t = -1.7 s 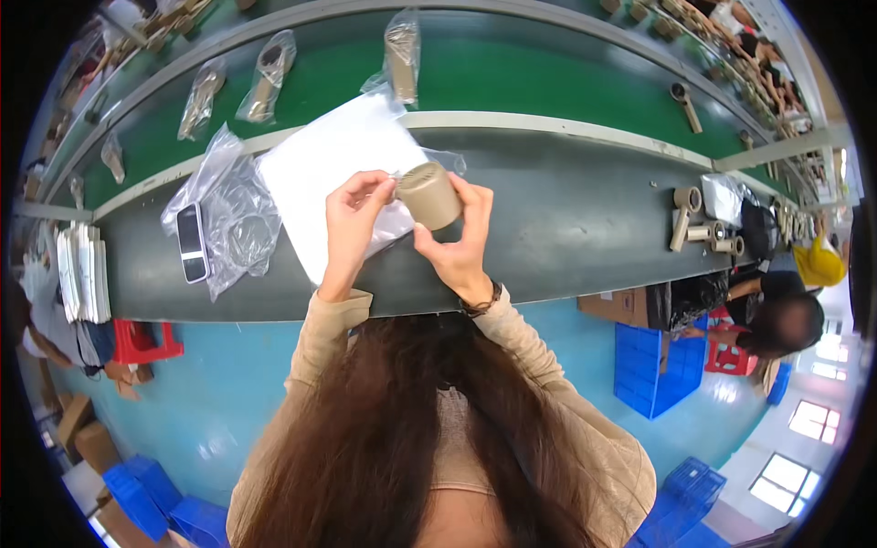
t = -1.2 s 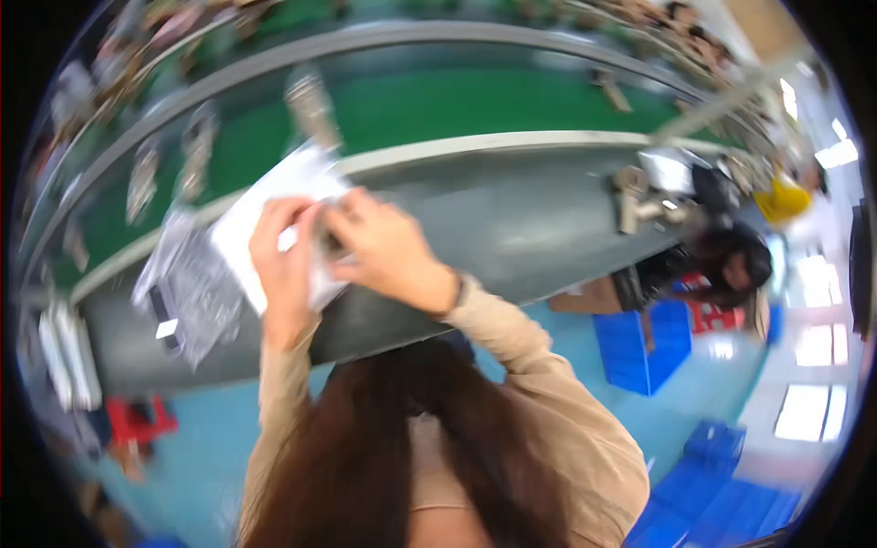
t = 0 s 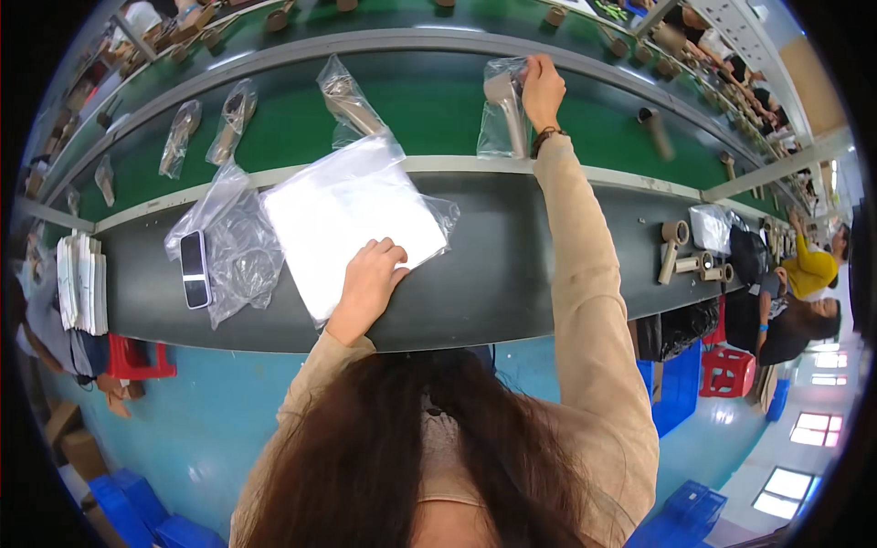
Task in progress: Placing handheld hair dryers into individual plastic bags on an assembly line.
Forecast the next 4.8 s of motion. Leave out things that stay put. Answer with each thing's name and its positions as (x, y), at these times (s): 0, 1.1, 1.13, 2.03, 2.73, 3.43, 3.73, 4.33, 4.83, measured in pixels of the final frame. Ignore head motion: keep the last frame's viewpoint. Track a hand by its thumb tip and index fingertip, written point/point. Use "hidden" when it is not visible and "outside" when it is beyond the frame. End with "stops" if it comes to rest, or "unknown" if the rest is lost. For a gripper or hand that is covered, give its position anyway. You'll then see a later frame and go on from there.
beige hair dryer: (506, 107) (241, 132) stops
beige hair dryer: (655, 130) hidden hidden (471, 218) (448, 276) (425, 262) (380, 326) (358, 305) (380, 279)
clear plastic bag: (503, 112) (249, 126) stops
clear plastic bag: hidden hidden hidden hidden (382, 240) (365, 266) (315, 348) (349, 303) (368, 284)
left hand: (405, 272)/(402, 264) (412, 248)/(408, 240) (411, 247)/(406, 239) (392, 252)/(394, 229) (386, 248)/(401, 218) (422, 267)/(432, 227) (429, 252)/(446, 212) (412, 222)/(414, 198) (429, 202)/(442, 171)
right hand: (530, 57)/(528, 61) (617, 112)/(632, 100) (622, 113)/(638, 99) (543, 206)/(552, 177) (485, 283)/(530, 247) (482, 267)/(519, 243) (457, 259)/(479, 225) (455, 227)/(447, 206) (481, 171)/(476, 162)

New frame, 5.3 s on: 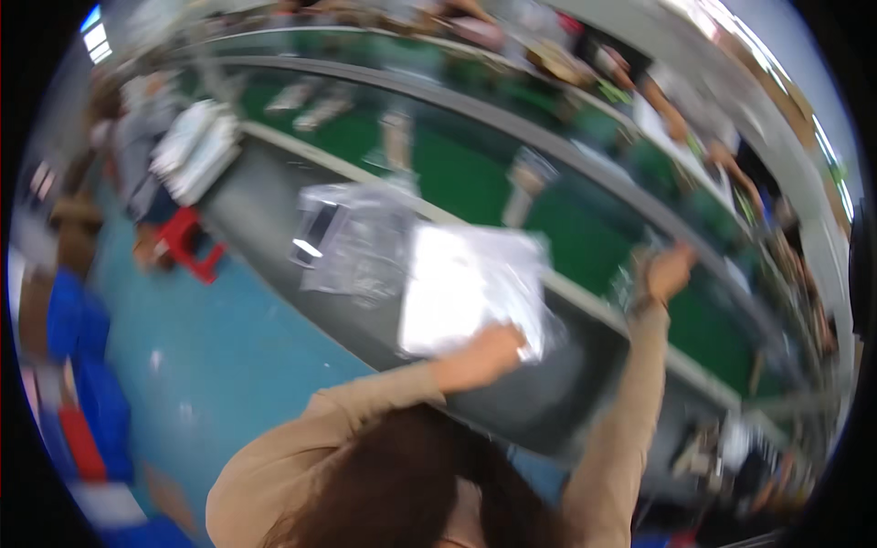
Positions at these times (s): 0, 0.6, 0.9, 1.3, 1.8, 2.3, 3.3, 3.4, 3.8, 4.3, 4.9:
left hand: (514, 363)/(518, 351) (525, 352)/(529, 345) (522, 353)/(524, 346) (526, 349)/(525, 343) (530, 347)/(531, 340) (528, 339)/(533, 329) (500, 335)/(507, 333) (502, 336)/(509, 332) (502, 332)/(512, 322) (506, 339)/(513, 327) (509, 349)/(522, 341)
right hand: (671, 247)/(678, 248) (680, 237)/(689, 234) (641, 307)/(647, 302) (631, 326)/(629, 320) (631, 331)/(629, 328) (627, 333)/(625, 331) (610, 331)/(608, 331) (611, 332)/(609, 331) (645, 466)/(675, 449) (601, 506)/outside (624, 365)/(629, 352)

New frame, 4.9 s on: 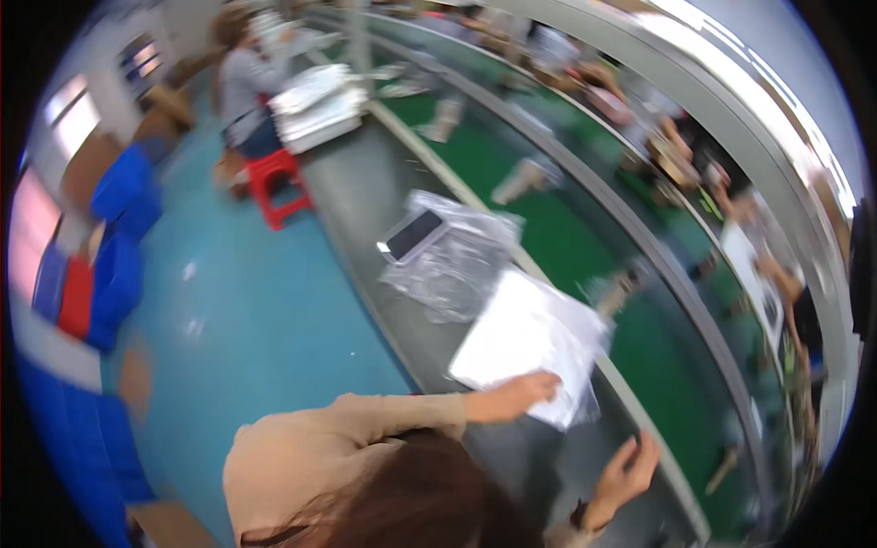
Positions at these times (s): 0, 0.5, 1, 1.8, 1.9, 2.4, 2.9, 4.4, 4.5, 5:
beige hair dryer: (724, 466) (724, 466) (733, 434) (600, 430) (590, 425) (579, 399) (569, 398) (667, 345) (665, 341) hidden
clear plastic bag: hidden hidden hidden (553, 367) (553, 369) (557, 386) (563, 399) (667, 346) (666, 342) hidden
left hand: (535, 397)/(548, 394) (531, 379)/(542, 371) (536, 386)/(556, 370) (534, 392)/(571, 368) (536, 397)/(573, 370) (566, 384)/(594, 371) (575, 351)/(601, 347) (535, 396)/(541, 393) (536, 384)/(540, 381) (542, 376)/(548, 376)
right hand: (636, 441)/(645, 429) (691, 435)/(697, 436) (719, 423)/(738, 427) (580, 444)/(616, 450) (564, 436)/(606, 444) (550, 411)/(593, 393) (581, 404)/(583, 398) (696, 342)/(706, 343) (664, 372)/(673, 369) (621, 412)/(617, 409)

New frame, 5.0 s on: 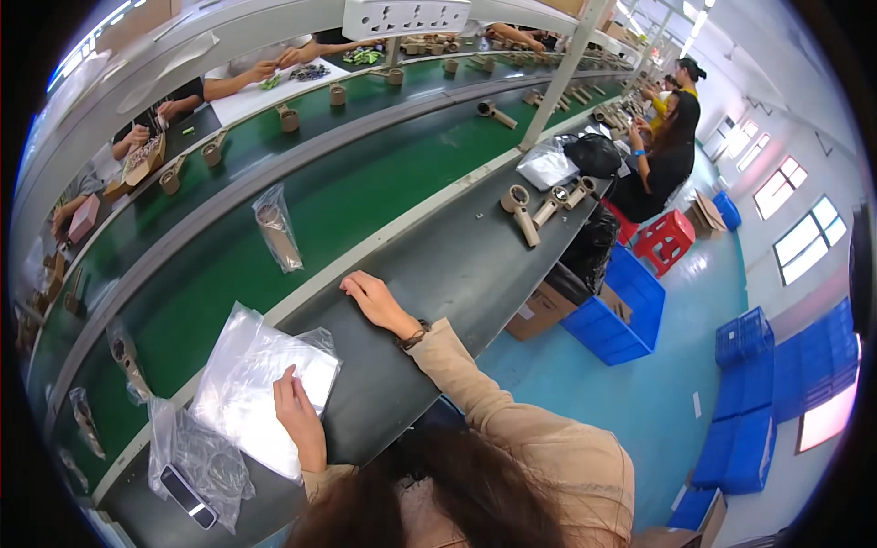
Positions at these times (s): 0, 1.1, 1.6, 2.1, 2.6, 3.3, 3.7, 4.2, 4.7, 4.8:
left hand: (296, 382)/(297, 374) (305, 385)/(304, 373) (295, 384)/(296, 374) (291, 386)/(292, 379) (288, 387)/(289, 384) (309, 393)/(306, 386) (304, 395)/(307, 390) (303, 388)/(302, 380) unknown

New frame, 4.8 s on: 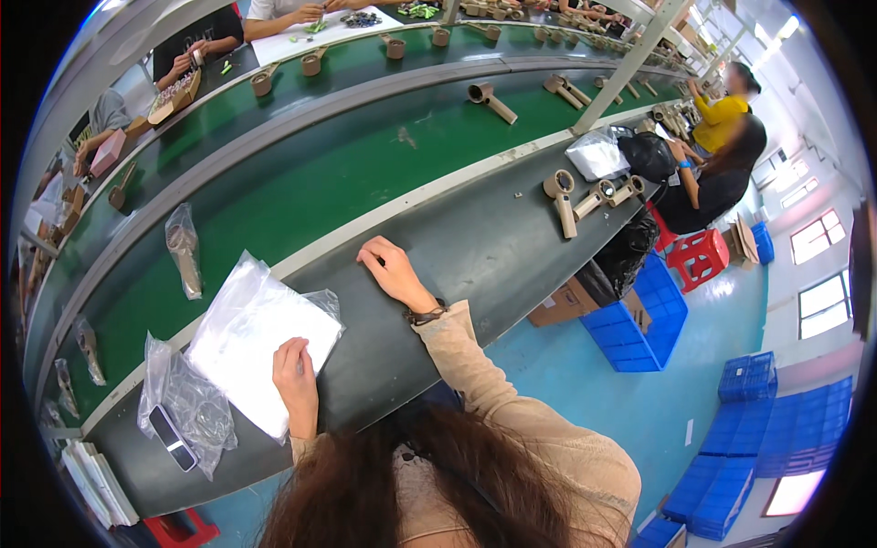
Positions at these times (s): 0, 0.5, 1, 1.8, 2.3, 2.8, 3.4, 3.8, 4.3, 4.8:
beige hair dryer: (489, 100) (489, 100) (489, 100) (489, 100) (451, 111) (436, 103) (305, 355) (299, 379) (288, 377) (242, 384)
clear plastic bag: hidden hidden hidden hidden hidden hidden (277, 337) (273, 347) (292, 360) (278, 355)
left hand: (302, 352)/(303, 344) (303, 349)/(303, 342) (299, 346)/(299, 341) (296, 351)/(292, 337) (300, 360)/(294, 344) (298, 368)/(292, 349) (294, 361)/(284, 328) (286, 363)/(276, 324) (310, 370)/(295, 321) (258, 351)/(252, 312)
right hand: (365, 254)/(363, 257) (365, 252)/(363, 256) (360, 249)/(361, 254) (349, 246)/(350, 248) (422, 110)/(434, 91) (421, 107)/(434, 92) (367, 328)/(378, 281) (356, 350)/(373, 301) (329, 357)/(342, 308) (292, 351)/(277, 307)

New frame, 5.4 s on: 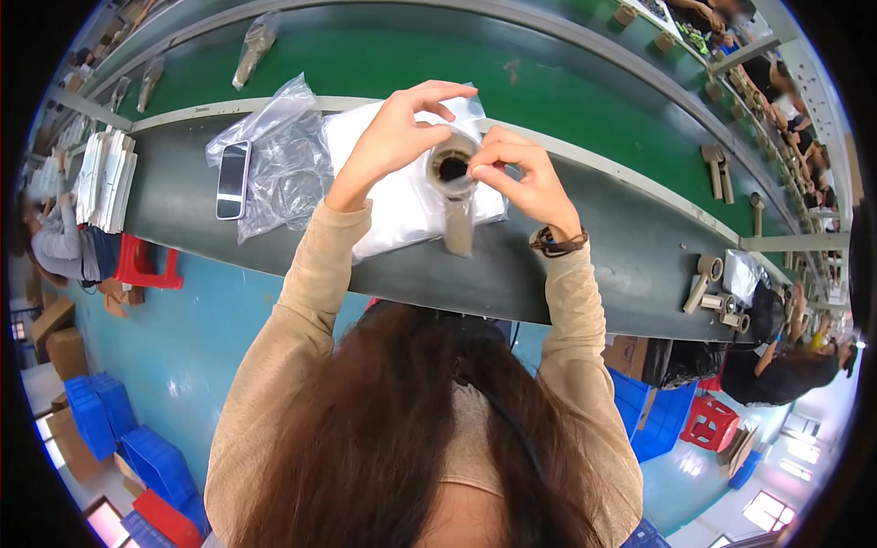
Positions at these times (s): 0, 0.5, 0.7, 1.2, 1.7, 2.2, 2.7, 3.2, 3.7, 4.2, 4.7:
beige hair dryer: (455, 185) (543, 100) (544, 75) (464, 52) stops
beige hair dryer: (713, 167) (713, 167) (713, 167) (713, 167) (690, 151) (682, 287) stops
beige hair dryer: (725, 173) (725, 173) (725, 173) (725, 173) (725, 173) (725, 173) (725, 173) (688, 161) (638, 179) (524, 210) (497, 200)
clear plastic bag: (456, 189) (541, 104) (544, 80) (460, 53) stops
left hand: (439, 132)/(475, 97) (469, 164)/(469, 142) (464, 230)/(466, 217) (448, 231)/(452, 219) (436, 231)/(442, 218) (445, 216)/(446, 212) (437, 204)/(443, 196) (426, 207)/(435, 190) (452, 195)/(462, 178) (443, 194)/(456, 173) (453, 203)/(477, 169)
right hand: (481, 173)/(481, 173) (579, 46)/(577, 52) (579, 35)/(578, 39) (665, 108)/(669, 115) (685, 168)/(697, 176) (667, 299)/(672, 310) (686, 195)/(697, 198) (671, 132)/(684, 127) (680, 183)/(678, 161) (536, 239)/(571, 218) (502, 226)/(541, 199)

